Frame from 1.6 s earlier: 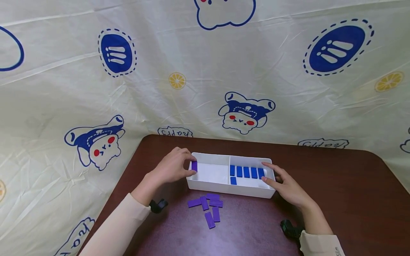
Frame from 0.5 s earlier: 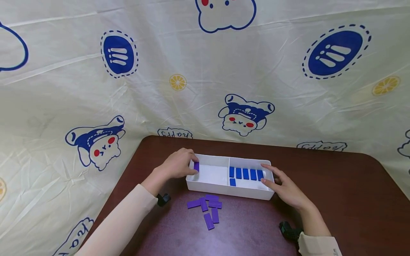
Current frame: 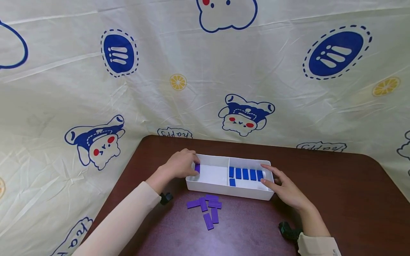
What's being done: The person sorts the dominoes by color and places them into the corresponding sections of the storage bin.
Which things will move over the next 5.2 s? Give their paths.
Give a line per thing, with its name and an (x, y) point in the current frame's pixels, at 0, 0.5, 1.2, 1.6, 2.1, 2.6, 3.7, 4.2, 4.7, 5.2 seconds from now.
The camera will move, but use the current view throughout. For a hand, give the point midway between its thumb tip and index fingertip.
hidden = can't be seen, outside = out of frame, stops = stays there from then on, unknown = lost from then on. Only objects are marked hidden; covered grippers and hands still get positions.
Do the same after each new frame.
left hand: (206, 169) (206, 171) (206, 170) (205, 169) (205, 168) (206, 167) (202, 168) (198, 173) (196, 182) (202, 191)

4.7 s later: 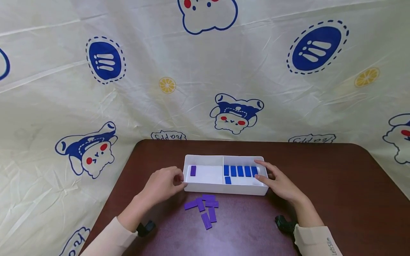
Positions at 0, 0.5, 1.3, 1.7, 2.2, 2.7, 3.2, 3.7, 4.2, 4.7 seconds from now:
purple domino: (201, 205) (201, 205) (201, 205) (199, 203) (200, 204) (200, 203) (201, 197) (202, 192) (200, 186) (198, 176)
left hand: (192, 183) (197, 191) (207, 199) (208, 201) (208, 201) (208, 200) (210, 195) (210, 191) (208, 185) (207, 177)

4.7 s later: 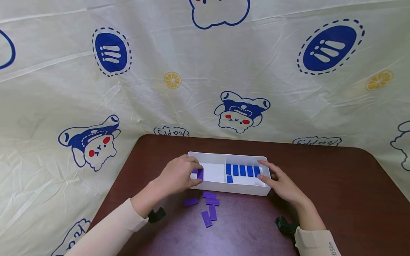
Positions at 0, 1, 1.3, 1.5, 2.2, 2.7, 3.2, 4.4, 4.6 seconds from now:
purple domino: (201, 174) (201, 164) (202, 163) (203, 162) (202, 165) (202, 166) stops
left hand: (209, 175) (210, 164) (211, 163) (211, 162) (211, 165) stops

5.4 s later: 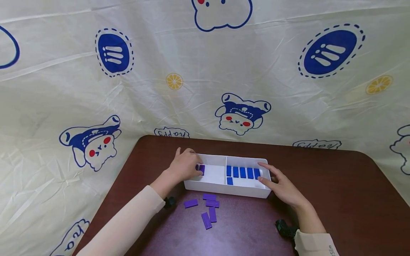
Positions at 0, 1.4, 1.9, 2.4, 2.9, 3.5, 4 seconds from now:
left hand: (210, 168) (199, 170) (196, 177) (194, 189) (196, 198) (199, 204) (202, 203)

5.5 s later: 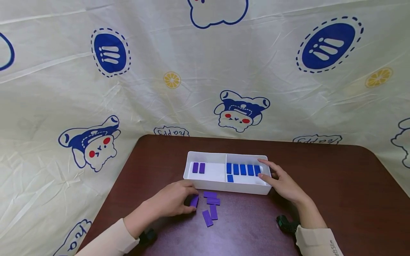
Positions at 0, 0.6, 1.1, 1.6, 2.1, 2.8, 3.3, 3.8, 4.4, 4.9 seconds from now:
purple domino: (194, 201) (195, 196) (197, 192) (199, 186) (201, 180) (203, 171) (204, 167) (206, 164) stops
left hand: (204, 200) (205, 195) (207, 191) (208, 186) (211, 180) (214, 172) (214, 167) (215, 164) stops

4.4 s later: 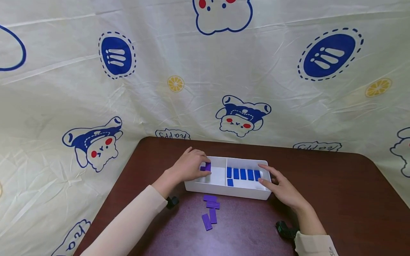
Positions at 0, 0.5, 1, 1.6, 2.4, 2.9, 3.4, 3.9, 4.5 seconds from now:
left hand: (217, 167) (217, 169) (217, 171) (217, 171) (217, 171) (217, 171) (215, 168) (214, 168) (215, 176)

